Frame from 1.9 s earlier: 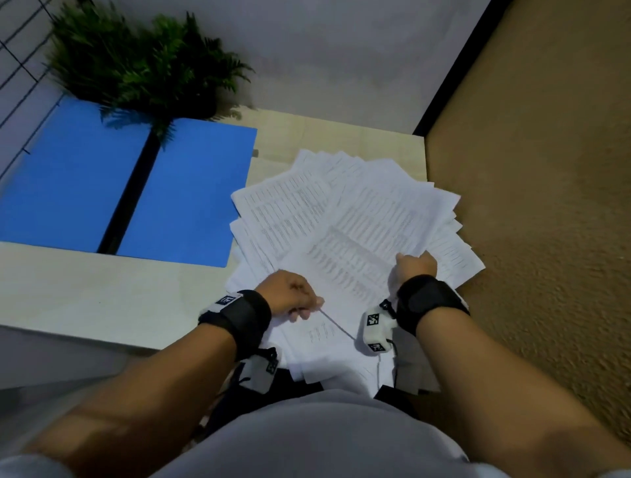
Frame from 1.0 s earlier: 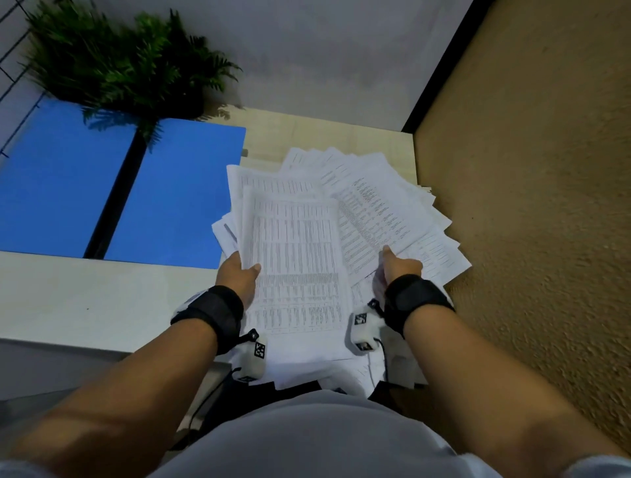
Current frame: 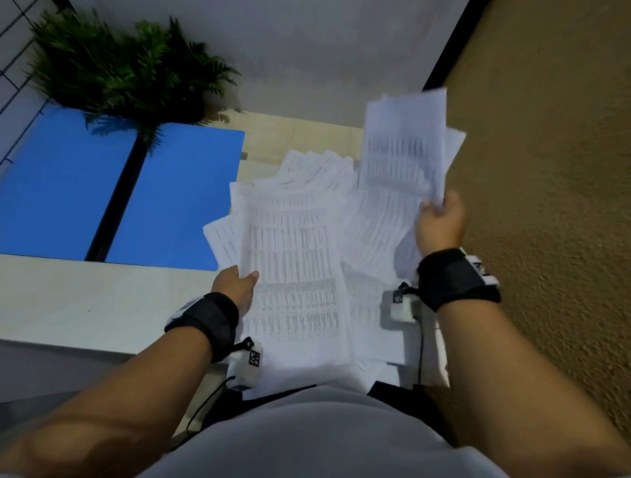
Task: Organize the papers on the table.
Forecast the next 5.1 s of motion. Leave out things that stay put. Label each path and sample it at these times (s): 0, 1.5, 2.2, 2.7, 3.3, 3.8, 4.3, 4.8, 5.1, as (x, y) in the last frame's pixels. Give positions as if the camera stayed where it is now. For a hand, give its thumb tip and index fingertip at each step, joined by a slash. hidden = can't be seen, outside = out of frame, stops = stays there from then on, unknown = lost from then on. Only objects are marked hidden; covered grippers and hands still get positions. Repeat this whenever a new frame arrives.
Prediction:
stack of printed papers: (294, 276) (310, 290) (291, 277) (295, 281) (311, 285) (300, 271) (302, 274) (301, 276) (296, 280)
bunch of printed sheets: (399, 177) (446, 114) hidden hidden hidden hidden hidden hidden hidden
bunch of printed sheets: hidden hidden (365, 231) (375, 247) (328, 247) hidden hidden hidden hidden
bunch of printed sheets: hidden hidden hidden hidden (425, 240) (400, 241) (419, 234) (494, 126) (340, 260)
left hand: (256, 272)/(255, 275) (284, 250)/(268, 261) (242, 267)/(233, 265) (253, 273)/(238, 246) (265, 237)/(257, 247) (261, 279)/(263, 264) (256, 284)/(263, 269) (269, 272)/(263, 265) (257, 259)/(256, 270)
right hand: (427, 199)/(425, 193) (485, 163)/(499, 148) (364, 259)/(367, 247) (389, 269)/(395, 266) (388, 258)/(381, 253) (394, 279)/(404, 273) (461, 252)/(456, 250) (587, 154)/(611, 131) (394, 258)/(403, 243)

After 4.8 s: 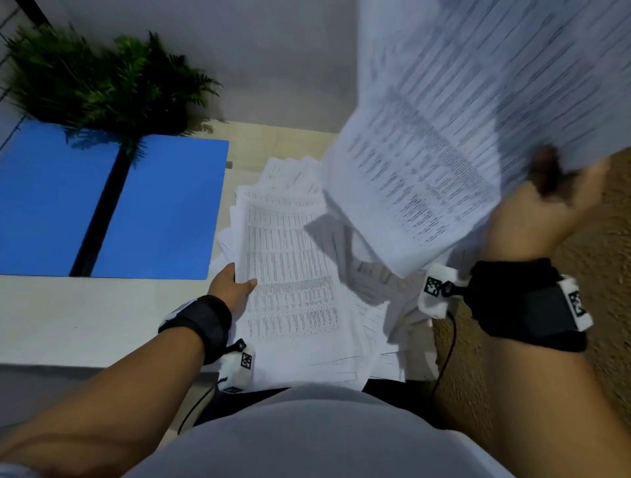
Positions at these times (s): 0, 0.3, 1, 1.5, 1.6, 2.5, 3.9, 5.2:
stack of printed papers: (291, 281) (285, 285) (299, 287) (300, 278) (301, 278) (279, 279) (275, 286) (277, 273)
bunch of printed sheets: (463, 128) (328, 263) (326, 285) (325, 272) (323, 272) hidden hidden hidden
bunch of printed sheets: hidden hidden hidden hidden hidden (354, 207) (352, 222) (390, 236)
left hand: (258, 278)/(252, 272) (246, 265)/(246, 277) (258, 269)/(244, 265) (247, 268)/(246, 273) (247, 265)/(244, 270) (247, 291)/(242, 279) (238, 292)/(234, 271) (242, 269)/(231, 250)
right hand: (546, 150)/(565, 128) (380, 258)/(388, 242) (376, 247)/(370, 252) (369, 261)/(375, 259) (365, 264)/(366, 263) (355, 251)/(356, 252) (347, 280)/(349, 279) (451, 223)/(448, 220)

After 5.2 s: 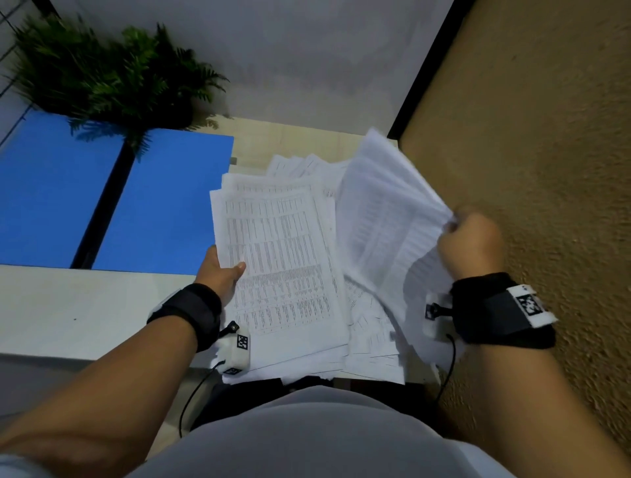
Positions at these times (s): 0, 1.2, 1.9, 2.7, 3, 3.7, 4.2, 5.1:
stack of printed papers: (279, 271) (280, 277) (282, 281) (281, 287) (282, 285) (265, 285) (266, 240) (271, 278)
bunch of printed sheets: hidden (372, 228) (452, 159) (305, 294) hidden hidden hidden hidden
bunch of printed sheets: hidden hidden hidden hidden hidden (346, 209) (355, 229) (397, 183)
left hand: (244, 265)/(233, 246) (235, 282)/(221, 262) (240, 277)/(224, 253) (247, 273)/(241, 260) (252, 261)/(241, 256) (221, 282)/(219, 270) (226, 236)/(212, 240) (240, 262)/(232, 250)
right hand: (457, 225)/(454, 222) (356, 268)/(366, 265) (480, 228)/(473, 208) (359, 300)/(352, 294) (341, 282)/(335, 275) (334, 259)/(334, 260) (360, 268)/(361, 275) (449, 177)/(462, 171)

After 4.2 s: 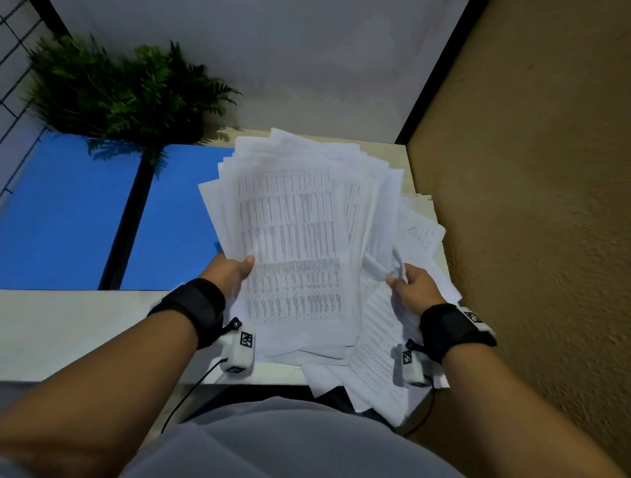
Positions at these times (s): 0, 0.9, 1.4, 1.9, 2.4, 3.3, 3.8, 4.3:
stack of printed papers: (291, 251) (299, 289) (298, 294) (295, 295) (296, 295) (299, 298) (290, 303) (298, 299)
bunch of printed sheets: (383, 237) (433, 192) hidden hidden hidden hidden hidden hidden
bunch of printed sheets: hidden hidden (394, 275) (384, 288) (401, 278) (542, 174) (334, 291) (331, 290)
left hand: (255, 250)/(236, 253) (268, 275)/(258, 262) (270, 284)/(255, 270) (255, 300)/(251, 277) (255, 301)/(252, 276) (256, 301)/(255, 273) (249, 256)/(248, 268) (259, 281)/(254, 266)
right hand: (390, 276)/(392, 283) (488, 185)/(499, 179) (357, 288)/(349, 288) (393, 296)/(398, 292) (442, 266)/(440, 269) (628, 205)/(626, 190) (384, 306)/(408, 301) (386, 283)/(385, 291)

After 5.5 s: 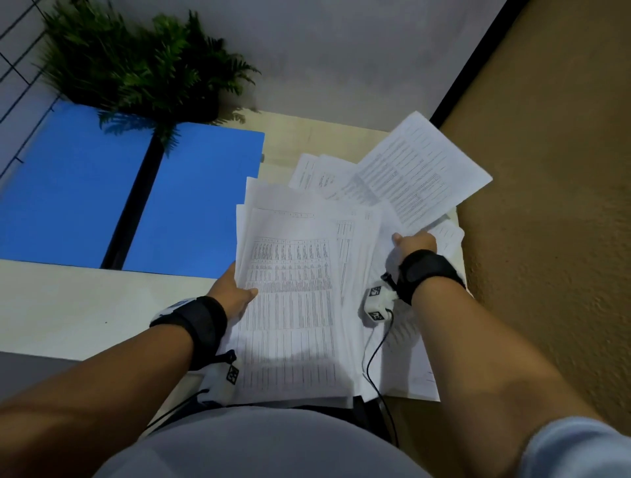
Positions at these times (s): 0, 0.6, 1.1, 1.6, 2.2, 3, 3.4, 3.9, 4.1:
stack of printed papers: (299, 296) (292, 307) (292, 289) (296, 292) (298, 287) (295, 296) (299, 283) (299, 288) (300, 289)
bunch of printed sheets: (414, 177) (405, 154) (315, 324) hidden hidden hidden hidden hidden hidden
bunch of printed sheets: hidden hidden hidden (417, 243) (401, 263) (320, 259) hidden hidden hidden
bunch of printed sheets: hidden hidden hidden hidden hidden (421, 240) (411, 253) (414, 256) (426, 248)
left hand: (258, 294)/(253, 266) (260, 283)/(261, 263) (260, 287)/(256, 266) (278, 274)/(264, 261) (272, 305)/(261, 271) (259, 248)/(244, 257) (260, 296)/(256, 268) stops
right hand: (397, 232)/(406, 233) (462, 179)/(461, 166) (382, 267)/(368, 260) (352, 243)/(349, 241) (414, 261)/(442, 260) (384, 275)/(381, 275) (412, 292)/(431, 291) (420, 297)/(436, 295) (459, 291)/(469, 289)

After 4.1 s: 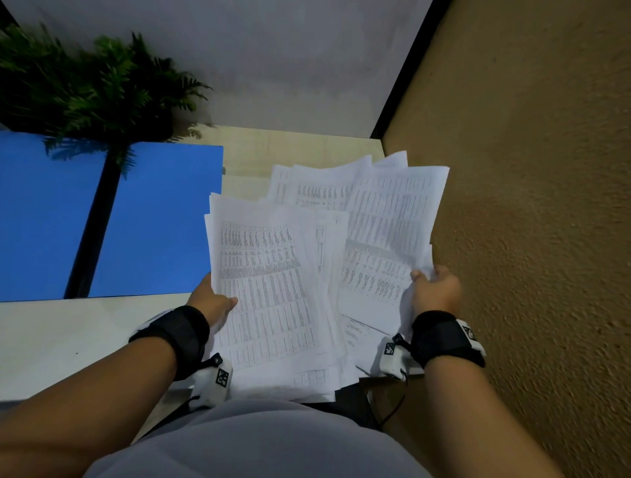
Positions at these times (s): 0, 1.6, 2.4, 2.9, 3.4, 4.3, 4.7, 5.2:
stack of printed papers: (276, 291) (280, 306) (277, 289) (281, 304) (284, 293) (273, 295) (274, 293) (275, 316)
bunch of printed sheets: (386, 237) (411, 179) (332, 269) (383, 188) hidden hidden hidden hidden
bunch of printed sheets: hidden hidden (333, 202) (333, 202) (333, 202) (360, 213) (377, 197) (300, 233)
left hand: (235, 302)/(230, 278) (237, 272)/(236, 266) (231, 286)/(224, 266) (234, 296)/(223, 266) (260, 265)/(224, 272) (230, 299)/(220, 279) (232, 300)/(224, 278) (229, 261)/(219, 271)
right hand: (419, 270)/(428, 268) (475, 221)/(485, 209) (367, 282)/(368, 281) (433, 197)/(438, 184) (325, 277)/(343, 264) (412, 244)/(420, 268) (400, 241)/(411, 234) (375, 269)/(388, 256)

